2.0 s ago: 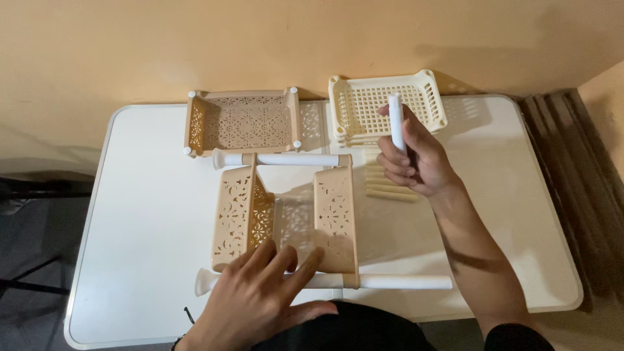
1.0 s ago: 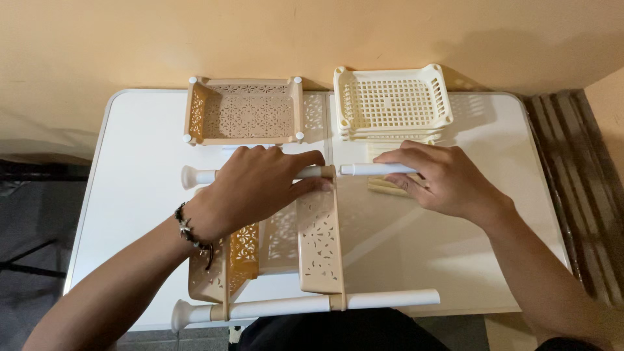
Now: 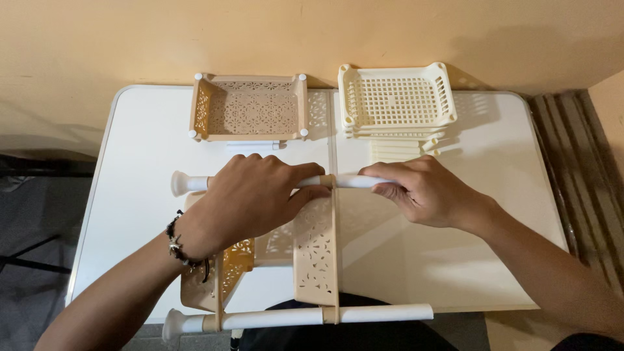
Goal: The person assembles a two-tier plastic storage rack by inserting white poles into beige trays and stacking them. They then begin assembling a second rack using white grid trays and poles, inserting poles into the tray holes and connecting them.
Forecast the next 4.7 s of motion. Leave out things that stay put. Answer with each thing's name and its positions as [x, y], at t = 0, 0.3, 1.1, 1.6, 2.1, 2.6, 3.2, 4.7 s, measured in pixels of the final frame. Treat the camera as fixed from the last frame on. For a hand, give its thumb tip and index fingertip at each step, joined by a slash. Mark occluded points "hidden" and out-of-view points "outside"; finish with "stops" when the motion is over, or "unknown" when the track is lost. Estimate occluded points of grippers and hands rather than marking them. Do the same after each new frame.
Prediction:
beige two-tier rack with white legs: [268, 248] [270, 247] [265, 242] [266, 243] [267, 244] [270, 205] [232, 220] [192, 243]
white plastic pole: [378, 181] [377, 179] [378, 181] [379, 183] [382, 185] [400, 212] [359, 248] [320, 240]
white plastic pole: [252, 147] [252, 147] [252, 147] [252, 147] [252, 147] [252, 147] [252, 147] [279, 150]
left hand: [323, 194]/[317, 178] [326, 190]/[312, 175] [326, 193]/[316, 171] [326, 195]/[311, 172] [335, 198]/[306, 177] [340, 219]/[333, 189] [311, 291]/[305, 252] [283, 290]/[283, 260]
right hand: [373, 191]/[364, 175] [368, 186]/[374, 168] [374, 191]/[376, 167] [367, 191]/[381, 176] [366, 199]/[370, 182] [380, 218]/[388, 241] [344, 270]/[364, 246] [294, 139]/[297, 136]

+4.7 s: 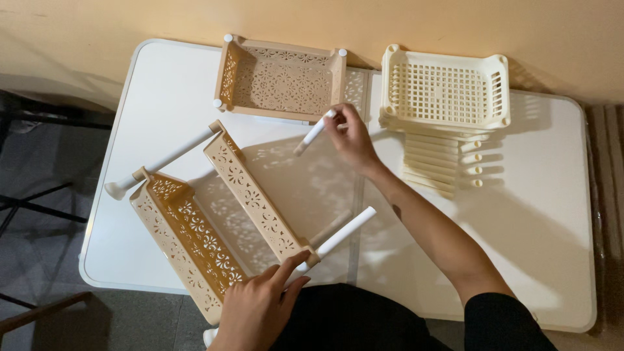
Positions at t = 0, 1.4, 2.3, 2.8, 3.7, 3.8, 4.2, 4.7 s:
beige two-tier rack with white legs: [215, 222] [285, 222] [288, 221] [289, 225] [287, 231] [291, 218] [294, 210] [292, 218]
white plastic pole: [346, 231] [381, 316] [383, 318] [380, 326] [382, 334] [386, 319] [384, 306] [380, 324]
white plastic pole: [315, 133] [429, 164] [423, 172] [423, 176] [424, 184] [432, 182] [434, 183] [433, 200]
left hand: [305, 279]/[306, 248] [346, 176]/[307, 160] [353, 176]/[314, 165] [360, 183]/[319, 169] [363, 199]/[315, 179] [365, 198]/[315, 178] [364, 197]/[317, 173] [366, 203]/[313, 187]
right hand: [323, 118]/[326, 116] [424, 162]/[418, 148] [408, 175]/[410, 154] [412, 190]/[412, 177] [426, 198]/[418, 188] [419, 186]/[425, 161] [414, 191]/[427, 171] [417, 203]/[415, 211]

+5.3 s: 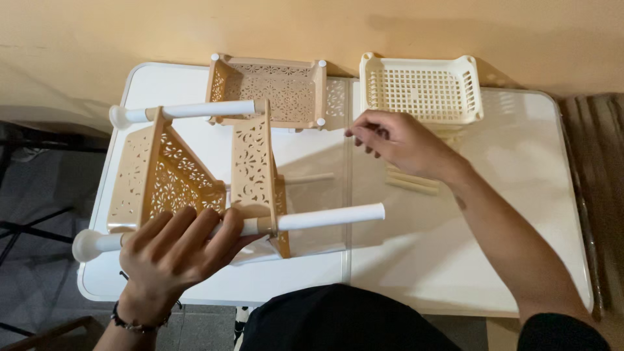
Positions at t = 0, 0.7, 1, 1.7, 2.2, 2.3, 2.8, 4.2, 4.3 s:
beige two-tier rack with white legs: [200, 180] [198, 199] [207, 196] [225, 200] [248, 208] [248, 208] [269, 231] [278, 245] [277, 243]
white plastic pole: [317, 249] [302, 243] [306, 238] [324, 245] [338, 248] [338, 248] [352, 252] [360, 250] [360, 244]
white plastic pole: [331, 215] [325, 254] [329, 256] [352, 257] [368, 268] [368, 268] [392, 295] [398, 318] [397, 315]
white plastic pole: [291, 143] [295, 145] [297, 149] [394, 133] [383, 146] [377, 152] [380, 156] [397, 185] [399, 183]
left hand: [254, 234]/[233, 213] [250, 259]/[233, 244] [253, 263]/[241, 245] [274, 275]/[263, 260] [291, 264]/[265, 216] [280, 188]/[258, 146] [302, 170]/[295, 165] [313, 189]/[313, 176] [315, 187]/[317, 171]
right hand: [358, 135]/[351, 137] [292, 159]/[297, 144] [292, 154]/[297, 147] [407, 115]/[404, 100] [377, 157]/[364, 135] [376, 161]/[362, 142] [388, 166]/[385, 149] [393, 194]/[405, 175] [397, 196]/[398, 175]

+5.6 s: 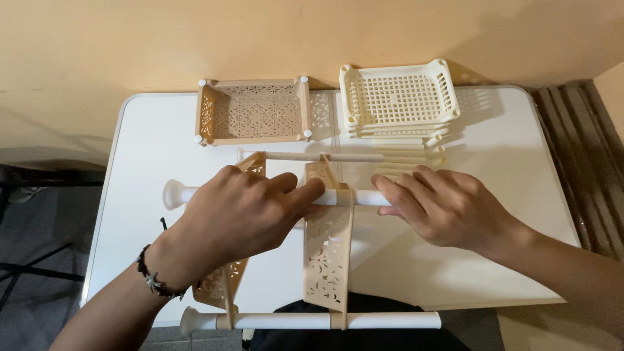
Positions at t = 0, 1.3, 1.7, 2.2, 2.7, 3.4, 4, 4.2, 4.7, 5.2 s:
beige two-tier rack with white legs: [275, 249] [273, 225] [291, 208] [307, 217] [288, 228] [288, 228] [288, 228] [288, 228] [288, 228] [286, 219]
white plastic pole: hidden [390, 243] [423, 243] [416, 258] [382, 269] [382, 269] [382, 269] [382, 269] [382, 269] [388, 232]
white plastic pole: [394, 321] [373, 330] [287, 306] [208, 275] [177, 293] [177, 293] [177, 293] [177, 293] [177, 293] [197, 259]
white plastic pole: [395, 199] [368, 161] [268, 109] [215, 153] [192, 170] [192, 170] [192, 170] [192, 170] [192, 170] [200, 154]
beige floral tray with white corner caps: [253, 111] [253, 111] [253, 111] [253, 111] [253, 111] [231, 106] [214, 84] [211, 48] [244, 46] [315, 73]
left hand: [308, 199]/[298, 192] [269, 170]/[270, 161] [217, 145]/[221, 140] [236, 184]/[240, 170] [185, 173]/[195, 167] [192, 133]/[197, 136] [173, 124]/[177, 119] [164, 98]/[166, 97] [166, 112]/[171, 109] [203, 199]/[206, 193]
right hand: [383, 207]/[383, 178] [383, 197]/[369, 195] [377, 205]/[367, 208] [388, 222]/[378, 219] [398, 158]/[387, 171] [308, 130]/[315, 124] [311, 112]/[313, 114] [328, 77]/[327, 79] [405, 62]/[394, 65] [456, 90]/[437, 86]

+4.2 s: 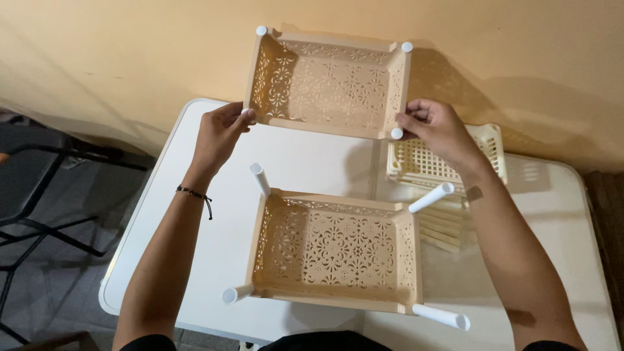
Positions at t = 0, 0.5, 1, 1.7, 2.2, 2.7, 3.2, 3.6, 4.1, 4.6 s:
beige two-tier rack with white legs: [336, 250] [336, 250] [343, 240] [376, 269] [376, 269] [372, 276] [335, 278] [384, 284] [416, 295] [417, 296]
white plastic pole: [441, 316] [441, 316] [435, 273] [467, 266] [467, 266] [469, 268] [470, 270] [501, 284] [536, 264] [535, 262]
white plastic pole: [238, 292] [238, 292] [254, 260] [288, 255] [288, 255] [290, 256] [288, 259] [346, 234] [364, 226] [362, 227]
white plastic pole: [260, 179] [260, 179] [270, 165] hidden hidden hidden hidden [328, 164] [335, 172] [335, 175]
beige floral tray with white corner caps: [329, 84] [386, 93] [411, 117] [400, 163] [399, 199] [396, 198] [393, 206] [472, 203] [499, 189] [477, 187]
left hand: [253, 111]/[251, 110] [271, 127]/[269, 124] [265, 205]/[264, 200] [249, 189]/[260, 176] [289, 250]/[281, 214] [289, 244]/[287, 238] [281, 258]/[302, 241] [350, 226]/[361, 240] [372, 210]/[378, 233] [368, 206]/[377, 231]
right hand: [400, 117]/[397, 119] [484, 118]/[471, 119] [530, 152]/[510, 144] [523, 192]/[506, 185] [513, 223]/[497, 216] [490, 242]/[532, 201] [348, 248]/[312, 230] [408, 223]/[380, 178] [420, 212]/[384, 157] [418, 216]/[380, 152]

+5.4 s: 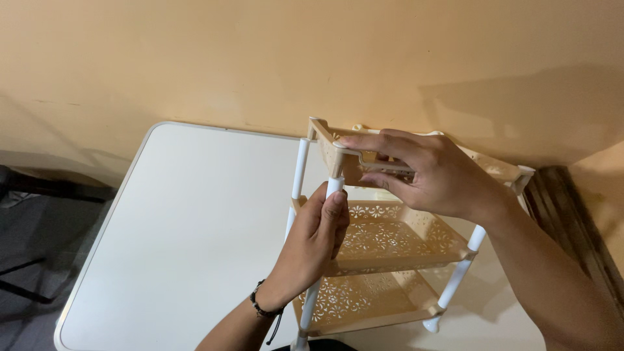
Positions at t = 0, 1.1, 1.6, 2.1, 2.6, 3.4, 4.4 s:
beige two-tier rack with white legs: [375, 258] [378, 261] [377, 262] [372, 272] [373, 274] [318, 258] [273, 210]
white plastic pole: [478, 236] [479, 244] [482, 261] [493, 229] [500, 241] hidden hidden
white plastic pole: [330, 213] [328, 214] [328, 214] [329, 227] [328, 226] [329, 279] [318, 257]
white plastic pole: [300, 168] [304, 168] [314, 157] [300, 176] [307, 178] [275, 165] [248, 159]
beige floral tray with white corner caps: [414, 158] [418, 163] [426, 168] [415, 171] [421, 177] [388, 173] [326, 167]
left hand: [339, 194]/[345, 216] [339, 196]/[343, 215] [314, 171]/[332, 218] [340, 171]/[318, 228] [334, 169]/[324, 228] [273, 164]/[289, 172] [254, 171]/[247, 156]
right hand: [362, 185]/[343, 142] [361, 192]/[338, 161] [358, 198]/[341, 173] [364, 212]/[365, 194] [368, 207]/[359, 182] [377, 240]/[379, 228] [361, 249]/[368, 238]

